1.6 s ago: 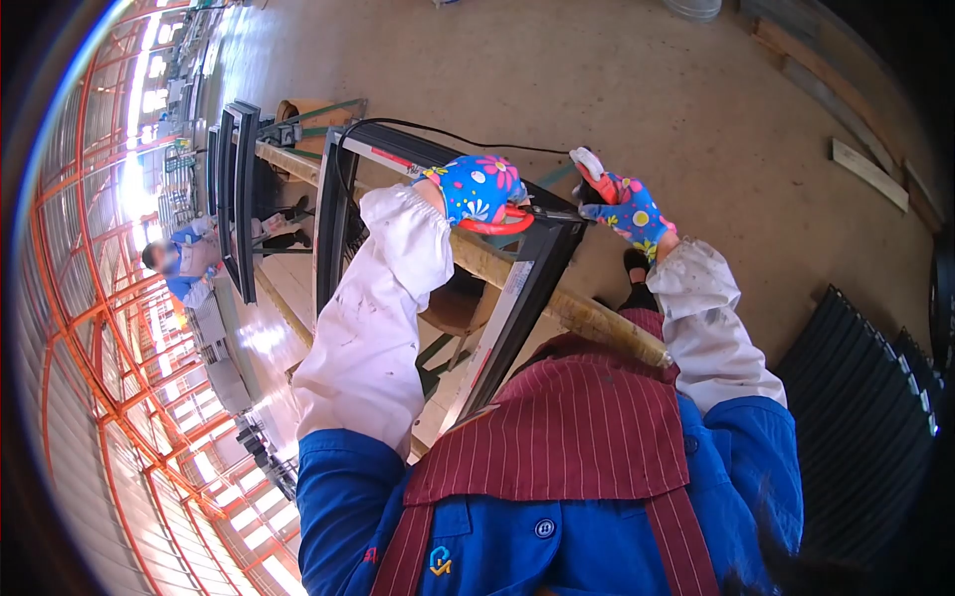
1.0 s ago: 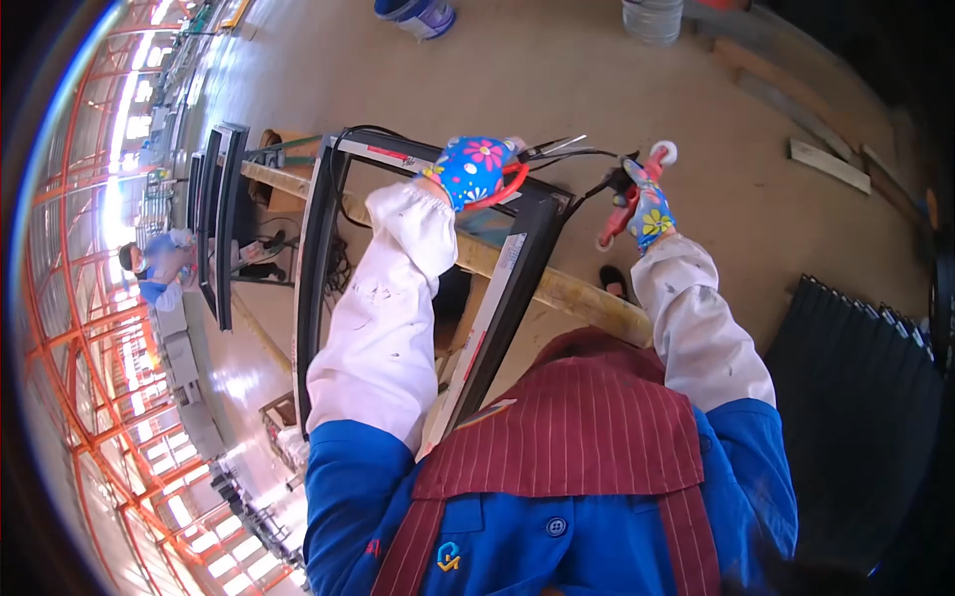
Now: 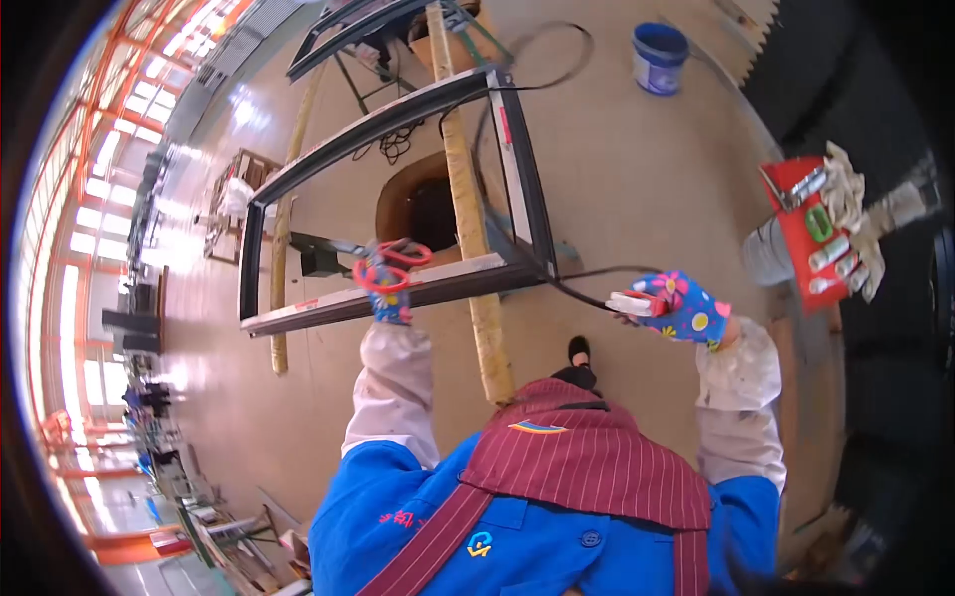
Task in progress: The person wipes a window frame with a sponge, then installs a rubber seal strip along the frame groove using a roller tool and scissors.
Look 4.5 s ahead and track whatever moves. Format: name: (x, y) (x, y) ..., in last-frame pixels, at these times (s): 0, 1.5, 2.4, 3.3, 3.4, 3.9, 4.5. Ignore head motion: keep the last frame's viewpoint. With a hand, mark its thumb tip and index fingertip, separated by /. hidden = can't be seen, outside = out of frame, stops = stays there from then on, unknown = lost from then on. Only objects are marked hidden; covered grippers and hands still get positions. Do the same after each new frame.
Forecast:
red-handled scissors: (382, 261) (615, 129) (529, 92) outside outside outside (508, 78)
red roller tool with white wheels: (639, 304) (597, 113) (504, 89) outside outside outside (489, 65)
black rubber seal strip: (575, 276) (630, 177) (572, 138) (507, 41) (500, 17) (519, 22) (461, 99)
left hand: (374, 248)/(391, 239) (525, 288)/(530, 294) (560, 275)/(561, 278) (551, 281)/(553, 277) (550, 281)/(552, 277) (547, 277)/(548, 274) (543, 61)/(496, 77)
right hand: (654, 317)/(632, 285) (599, 125)/(594, 133) (520, 92)/(521, 103) outside outside outside (505, 84)/(495, 94)

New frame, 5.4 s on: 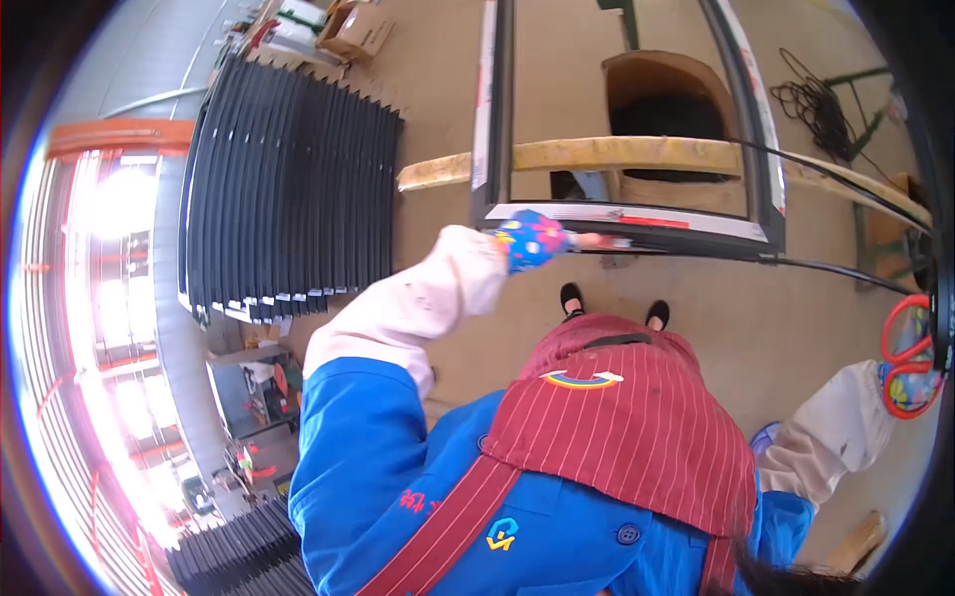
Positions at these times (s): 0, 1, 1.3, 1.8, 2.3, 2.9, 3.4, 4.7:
red-handled scissors: (912, 343) (901, 325) (863, 308) (816, 284) (717, 250) (717, 235) (716, 234) (874, 343)
red roller tool with white wheels: (588, 240) (718, 256) (779, 270) (472, 259) (708, 237) (712, 242) (711, 245) (880, 332)
black rubber seal strip: (843, 271) (858, 283) (866, 222) (801, 191) (699, 165) (678, 153) (685, 152) (899, 235)
left hand: (558, 249)/(589, 241) (698, 262)/(718, 257) (771, 277)/(771, 268) (472, 276)/(470, 254) (617, 257)/(617, 259) (486, 231)/(492, 240) (457, 241)/(480, 242) unknown
right hand: (885, 309)/(879, 276) (929, 314)/(925, 288) (853, 283)/(863, 270) (804, 271)/(809, 255) (696, 237)/(701, 224) (698, 232)/(705, 213) (699, 231)/(705, 211) (890, 331)/(884, 316)

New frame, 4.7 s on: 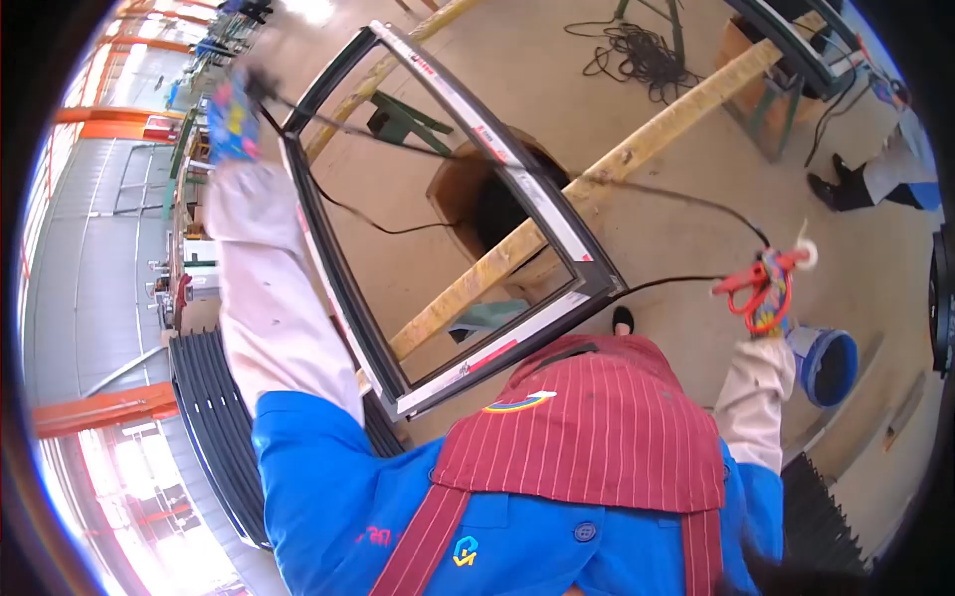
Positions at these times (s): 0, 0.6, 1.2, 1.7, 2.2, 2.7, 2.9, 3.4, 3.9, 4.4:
red-handled scissors: (764, 289) (688, 231) (592, 324) (615, 313) (615, 313) (612, 314) (612, 306) (610, 272) (610, 266) (603, 258)
red roller tool with white wheels: (764, 273) (698, 195) (652, 266) (661, 285) (658, 283) (657, 285) (657, 284) (658, 279) (658, 274) (664, 255)
black rubber seal strip: (686, 198) (666, 149) (619, 219) (636, 236) (634, 234) (634, 234) (634, 232) (630, 239) (630, 239) (638, 223)
left hand: (254, 80)/(261, 78) (695, 249)/(677, 182) (615, 328)/(606, 322) (607, 317)/(603, 305) (612, 315)/(606, 309) (600, 320)/(601, 306) (598, 314)/(606, 297) (601, 256)/(604, 256) (604, 257)/(608, 248) (603, 246)/(605, 238)
right hand: (776, 260)/(761, 249) (681, 198)/(679, 188) (633, 274)/(640, 275) (643, 281)/(642, 274) (642, 279)/(639, 272) (638, 283)/(638, 279) (641, 282)/(643, 282) (639, 283)/(641, 270) (639, 280)/(642, 270) (647, 254)/(645, 252)

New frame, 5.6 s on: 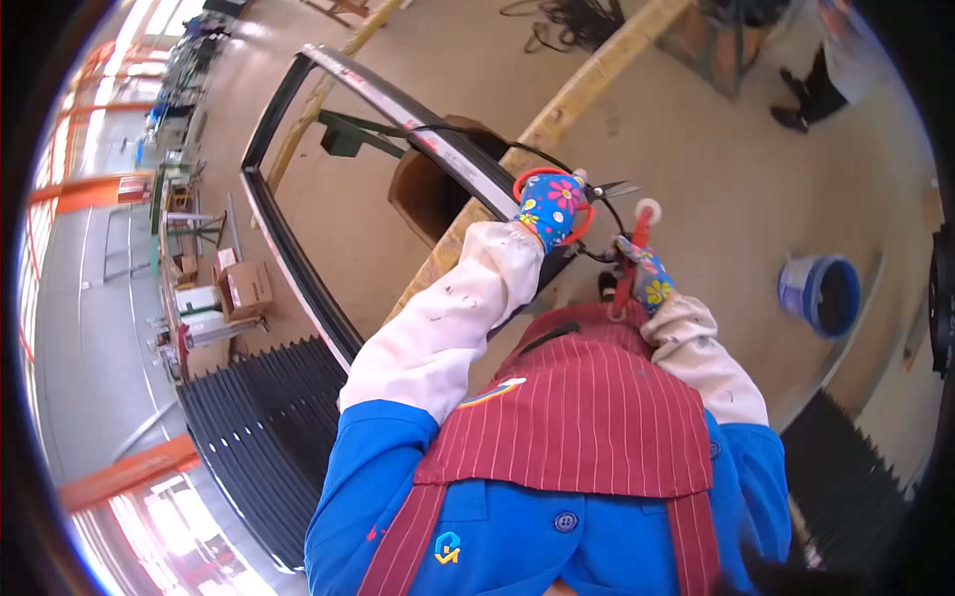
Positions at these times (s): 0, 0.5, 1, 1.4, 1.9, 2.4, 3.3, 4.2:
red-handled scissors: (575, 201) (438, 241) (432, 254) (500, 117) (468, 53) (493, 123) (467, 178) (391, 39)
red roller tool with white wheels: (634, 250) (533, 1) (433, 68) (489, 86) (442, 45) (463, 122) (427, 178) (384, 38)
black rubber seal strip: (552, 161) (540, 86) (390, 121) (443, 145) (418, 109) (541, 212) (565, 224) (434, 152)
left hand: (578, 201)/(577, 196) (437, 206)/(435, 197) (415, 228)/(403, 228) (496, 119)/(463, 119) (514, 204)/(486, 219) (511, 395)/(506, 412) (542, 368)/(553, 361) (543, 359)/(547, 352)
right hand: (621, 238)/(615, 239) outside (445, 79)/(423, 84) (494, 97)/(472, 101) (447, 61)/(450, 67) (479, 132)/(483, 143) (445, 178)/(451, 193) (360, 35)/(355, 48)

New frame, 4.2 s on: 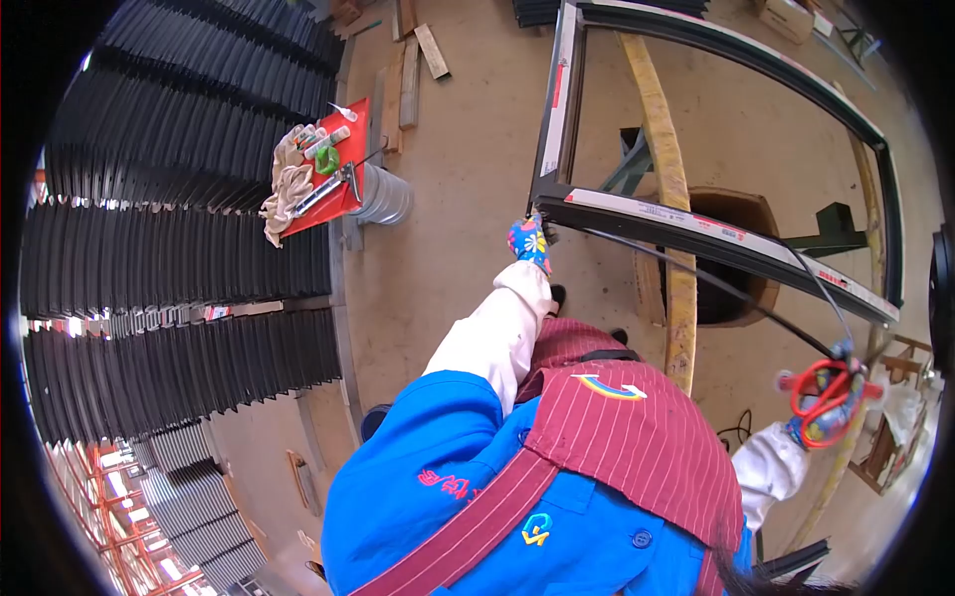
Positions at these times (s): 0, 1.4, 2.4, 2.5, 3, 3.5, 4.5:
red-handled scissors: (830, 390) (897, 373) (893, 383) (904, 409) (896, 347) (798, 426) (766, 393)
red roller tool with white wheels: (836, 387) (564, 237) (814, 293) (823, 298) (846, 312) (891, 341) (692, 256)
black rubber seal strip: (746, 301) (705, 290) (834, 310) (844, 327) (811, 258) (807, 251) (807, 251)
left hand: (533, 213)/(537, 219) (532, 257)/(551, 236) (799, 288)/(813, 287) (808, 295)/(812, 294) (838, 307)/(837, 305) (882, 340)/(886, 337) (670, 264)/(690, 247)
right hand: (855, 381)/(855, 364) (914, 347)/(918, 334) (911, 371)/(916, 356) (919, 399)/(925, 388) (893, 386)/(898, 377) (804, 415)/(810, 409) (768, 372)/(771, 358)

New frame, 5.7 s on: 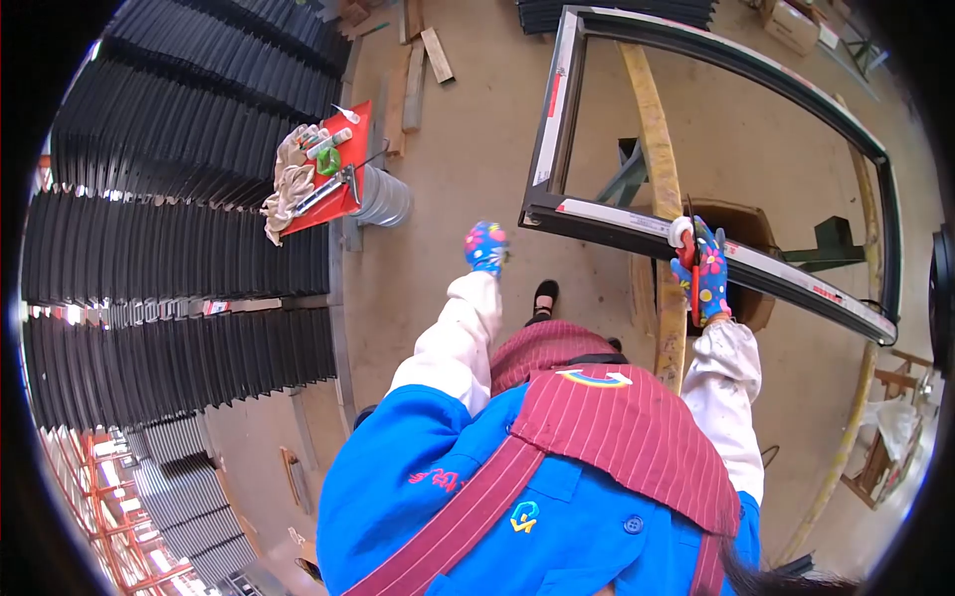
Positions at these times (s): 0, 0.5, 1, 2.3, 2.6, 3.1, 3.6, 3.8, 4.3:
red-handled scissors: (695, 271) (694, 265) (689, 239) outside (748, 43) (809, 57) (877, 154) (897, 177) (921, 200)
red roller tool with white wheels: (685, 253) (687, 245) (710, 203) outside (767, 50) (822, 65) (884, 164) (903, 187) (924, 208)
left hand: (495, 225)/(494, 230) (427, 285)/(430, 286) (386, 184)/(389, 188) outside outside outside (863, 85)/(861, 85) (851, 75)/(848, 73) (931, 236)/(929, 234)
right hand: (677, 261)/(690, 225) (678, 257)/(690, 226) (689, 203)/(701, 203) outside (757, 42)/(769, 56) (828, 65)/(828, 76) (887, 159)/(887, 175) (897, 170)/(893, 177) (929, 214)/(923, 213)

